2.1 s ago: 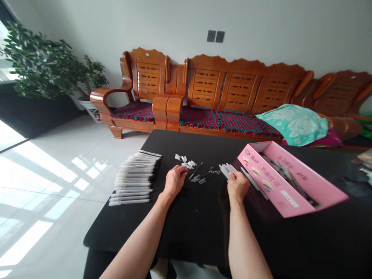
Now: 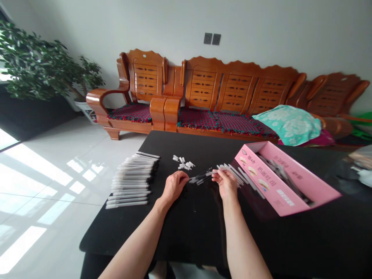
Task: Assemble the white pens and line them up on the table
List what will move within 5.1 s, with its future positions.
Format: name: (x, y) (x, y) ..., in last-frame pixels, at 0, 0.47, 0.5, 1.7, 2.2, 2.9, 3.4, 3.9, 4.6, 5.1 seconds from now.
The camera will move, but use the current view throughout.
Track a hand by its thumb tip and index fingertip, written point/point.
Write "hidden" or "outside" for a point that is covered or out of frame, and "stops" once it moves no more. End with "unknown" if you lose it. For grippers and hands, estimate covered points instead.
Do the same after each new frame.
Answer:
white pen barrel: (221, 172) (224, 171) (223, 171) (206, 173) (204, 174) (208, 173) (208, 173) (207, 173) (204, 175) (204, 175)
left hand: (188, 179)/(188, 180) (181, 169)/(184, 167) (179, 169)/(183, 165) (190, 174)/(192, 178) (191, 175)/(192, 179) (181, 174)/(181, 178) (188, 189)/(190, 187) (188, 179)/(190, 176) (193, 181)/(190, 179) (193, 181)/(191, 179)
right hand: (218, 170)/(220, 170) (220, 170)/(221, 170) (221, 170)/(222, 169) (211, 172)/(211, 170) (209, 173)/(209, 171) (211, 172)/(212, 171) (211, 172)/(212, 171) (211, 172)/(212, 171) (207, 174)/(208, 173) (206, 174)/(207, 173)

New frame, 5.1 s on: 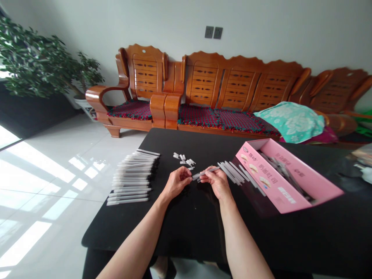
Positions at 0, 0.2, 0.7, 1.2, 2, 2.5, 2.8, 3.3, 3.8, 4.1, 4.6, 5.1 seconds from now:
white pen barrel: (204, 172) (204, 172) (204, 172) (205, 172) (204, 172) (205, 172) (205, 172) (205, 172) (207, 176) (213, 171) (214, 170) (208, 172)
small black pen tip: (191, 177) (191, 177) (192, 176) (192, 176) (191, 176) (191, 176) hidden hidden hidden (222, 176) hidden hidden
translucent pen cap: hidden hidden hidden hidden hidden hidden hidden hidden (183, 176) (186, 172) (190, 175) (194, 177)
left hand: (193, 179)/(191, 177) (193, 179)/(191, 177) (193, 175)/(192, 174) (194, 176)/(192, 173) (193, 177)/(191, 175) (193, 177)/(191, 172) (193, 178)/(191, 180) (194, 179)/(192, 181) (182, 177)/(183, 176) (185, 174)/(186, 173) (190, 177)/(192, 175) (192, 178)/(195, 176)
right hand: (206, 172)/(207, 171) (206, 172)/(207, 171) (207, 171)/(208, 170) (207, 170)/(208, 170) (207, 170)/(207, 171) (207, 170)/(207, 171) (206, 170)/(207, 171) (206, 171)/(207, 172) (209, 172)/(209, 159) (214, 170)/(210, 167) (210, 169)/(206, 169) (208, 170)/(203, 171)

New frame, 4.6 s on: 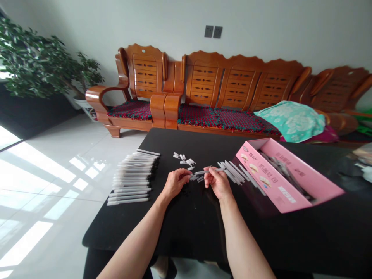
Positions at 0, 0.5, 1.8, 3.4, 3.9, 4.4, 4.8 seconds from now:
white pen barrel: (214, 170) (208, 172) (196, 166) hidden hidden hidden hidden
left hand: (190, 176)/(192, 175) (192, 178)/(195, 176) (184, 173)/(187, 171) unknown
right hand: (211, 168)/(206, 169) (208, 169)/(203, 171) (211, 166)/(206, 165) outside/(206, 268) outside outside/(201, 268) (218, 216)/(213, 213)

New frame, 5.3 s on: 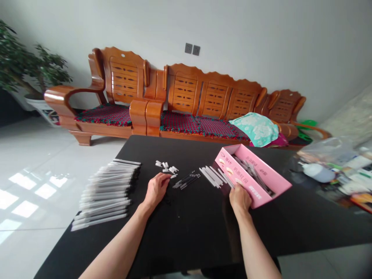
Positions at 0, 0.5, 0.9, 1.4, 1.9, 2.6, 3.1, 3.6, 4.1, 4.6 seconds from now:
white pen barrel: hidden hidden hidden (201, 174) (201, 175) (194, 180) stops
left hand: (169, 179)/(173, 178) (167, 177)/(171, 176) (167, 176)/(170, 176) (164, 174)/(167, 173) (167, 175)/(170, 174) (173, 187)/(175, 186) (173, 184)/(173, 187) (173, 184)/(173, 187) (175, 183)/(174, 187) (173, 183)/(173, 184)
right hand: (234, 188)/(234, 188) (224, 184)/(224, 183) (216, 180)/(215, 178) (204, 179)/(206, 181) (203, 174)/(203, 177) (194, 176)/(196, 179) stops

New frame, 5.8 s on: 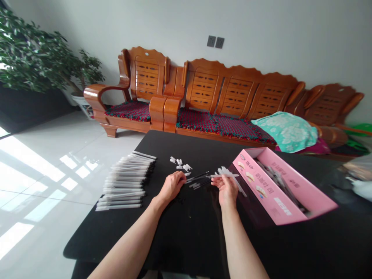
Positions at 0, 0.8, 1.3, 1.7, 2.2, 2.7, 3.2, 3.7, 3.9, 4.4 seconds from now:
white pen barrel: (223, 176) (207, 181) (218, 178) (218, 178) (211, 179) (206, 179) stops
left hand: (185, 180)/(185, 182) (198, 187)/(194, 184) (182, 178)/(181, 180) (182, 193)/(180, 190) (191, 181)/(189, 181) (193, 185)/(191, 181) (194, 185)/(191, 182) (194, 185)/(191, 184) (194, 185)/(191, 184) (193, 184)/(191, 188)
right hand: (222, 174)/(223, 177) (207, 180)/(207, 179) (220, 177)/(219, 175) (219, 177)/(218, 175) (212, 178)/(211, 177) (207, 179)/(206, 178) stops

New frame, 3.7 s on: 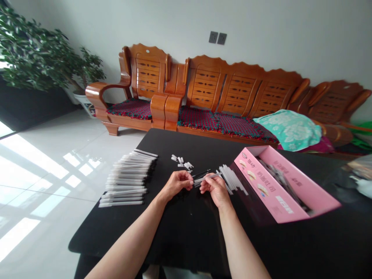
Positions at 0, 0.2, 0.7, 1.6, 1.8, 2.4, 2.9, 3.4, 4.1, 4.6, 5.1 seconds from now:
left hand: (195, 182)/(192, 182) (196, 183)/(192, 182) (195, 181)/(192, 185) (194, 179)/(191, 183) (194, 180)/(192, 185) (196, 182)/(192, 181) (195, 181)/(193, 181) (195, 179)/(194, 181) (195, 182)/(193, 187) (184, 172)/(185, 170) (186, 179)/(188, 177)

